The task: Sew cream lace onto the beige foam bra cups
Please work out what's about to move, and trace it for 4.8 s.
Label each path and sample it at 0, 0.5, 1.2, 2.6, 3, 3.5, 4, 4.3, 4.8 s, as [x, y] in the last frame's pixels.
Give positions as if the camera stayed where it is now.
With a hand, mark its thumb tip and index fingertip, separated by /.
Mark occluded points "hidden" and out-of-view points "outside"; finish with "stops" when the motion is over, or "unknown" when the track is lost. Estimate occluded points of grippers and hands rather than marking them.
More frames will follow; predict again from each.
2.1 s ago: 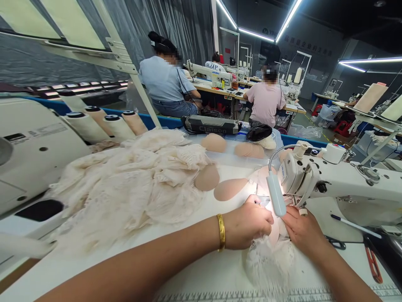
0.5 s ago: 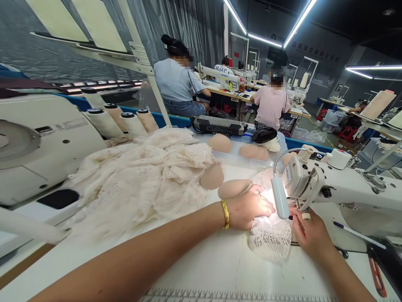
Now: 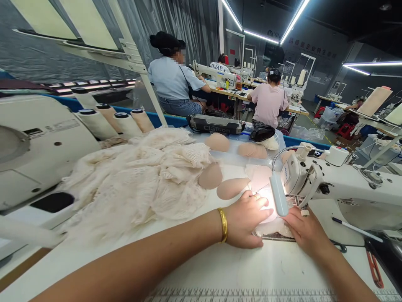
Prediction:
beige foam cup with cream lace: [274, 223] [278, 223] [272, 215] [269, 209] [271, 209] [269, 207] [264, 186] [266, 190] [265, 207]
left hand: [261, 244]/[264, 222] [258, 222]/[268, 226] [258, 211]/[262, 218] [258, 212]/[267, 217] [261, 220]/[263, 222] [262, 220]/[262, 224] [253, 184]/[262, 182] [250, 194]/[259, 197] [261, 218]/[265, 221]
right hand: [290, 218]/[282, 222] [296, 223]/[293, 228] [285, 217]/[278, 213] [293, 212]/[291, 213] [288, 221]/[283, 220] [283, 223]/[278, 225] [284, 218]/[279, 216] stops

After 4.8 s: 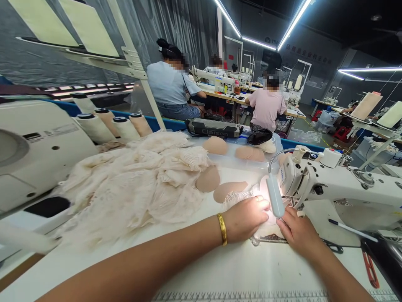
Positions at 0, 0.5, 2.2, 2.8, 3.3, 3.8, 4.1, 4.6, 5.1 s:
cream lace piece: hidden hidden [162, 168] [180, 161] [232, 265] [250, 244] [255, 288] [244, 269] [240, 262]
cream lace panel: hidden hidden hidden [185, 205] [179, 223] [174, 242] stops
small metal snips: hidden hidden hidden [313, 231] [243, 257] [280, 249] [295, 245] [322, 239] [322, 239]

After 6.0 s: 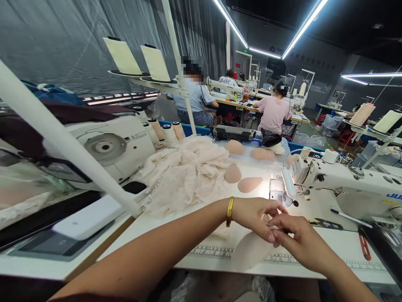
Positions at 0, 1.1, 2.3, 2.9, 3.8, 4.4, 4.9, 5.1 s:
cream lace piece: [259, 245] [274, 216] [264, 195] [265, 194] [263, 194] [258, 220] [263, 226] [264, 225]
beige foam bra cup: [252, 250] [273, 216] [275, 210] [276, 210] [272, 208] [271, 228] stops
left hand: [272, 249]/[285, 222] [271, 213]/[267, 215] [278, 206]/[278, 206] [277, 205]/[276, 207] [269, 202]/[274, 203] [258, 200]/[263, 210] unknown
right hand: [272, 230]/[269, 238] [288, 213]/[279, 216] [289, 208]/[284, 211] [289, 208]/[285, 211] [282, 205]/[280, 202] [278, 236]/[283, 215] [280, 237]/[282, 218] [279, 238]/[282, 218]

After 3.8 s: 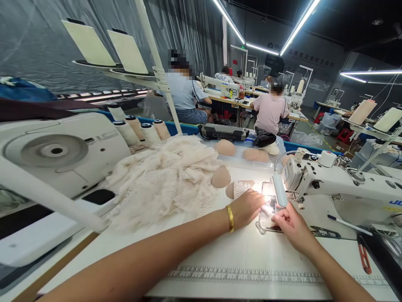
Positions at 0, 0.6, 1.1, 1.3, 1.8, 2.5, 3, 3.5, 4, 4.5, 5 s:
cream lace piece: [254, 201] [246, 235] [252, 241] [252, 241] [259, 236] [278, 234] [277, 229] [277, 226] [273, 233] [272, 228] [278, 222]
beige foam bra cup: [265, 216] [260, 243] [261, 244] [261, 246] [263, 241] [279, 225] [278, 221] [278, 218] [276, 217] [274, 216] [277, 214]
left hand: [261, 210]/[267, 210] [246, 211]/[252, 222] unknown
right hand: [275, 214]/[274, 210] [268, 254]/[276, 226] [270, 255]/[275, 229] [269, 256]/[274, 229] [270, 259]/[281, 225] [289, 218]/[277, 222] [289, 216]/[278, 216] [292, 216]/[281, 218] [290, 238]/[279, 242] [288, 226]/[280, 229] [294, 215]/[286, 214]

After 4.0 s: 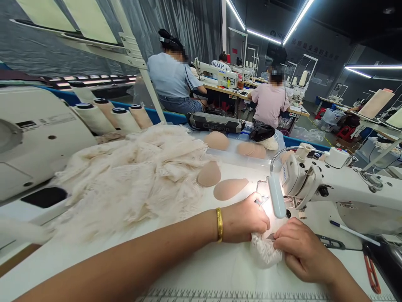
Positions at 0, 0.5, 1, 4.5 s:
cream lace piece: [268, 245] [268, 237] [274, 230] [273, 219]
beige foam bra cup: [273, 225] [270, 223] [274, 220] [272, 216]
left hand: [254, 228]/[251, 235] [255, 219]/[256, 227] unknown
right hand: [288, 252]/[275, 257] [286, 236]/[277, 238] [294, 221]/[284, 220] [290, 220]/[275, 207]

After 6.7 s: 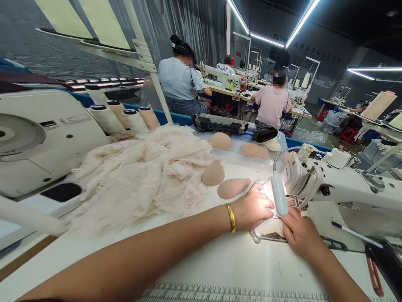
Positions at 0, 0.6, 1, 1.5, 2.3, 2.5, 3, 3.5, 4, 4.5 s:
cream lace piece: [269, 216] [265, 192] [255, 185] [253, 187] [240, 234] [240, 262] [246, 273] [248, 274] [249, 275] [246, 290]
beige foam bra cup: [269, 206] [268, 187] [259, 183] [253, 185] [240, 215] [246, 228] [253, 236] [254, 243] [256, 243] [255, 257]
right hand: [288, 223]/[279, 223] [288, 220]/[280, 218] [288, 219]/[279, 215] [287, 220]/[278, 216] [266, 239]/[265, 215] [256, 238]/[260, 215] [260, 242]/[268, 224] [272, 239]/[267, 240] [269, 233]/[272, 244] [282, 227]/[282, 240]

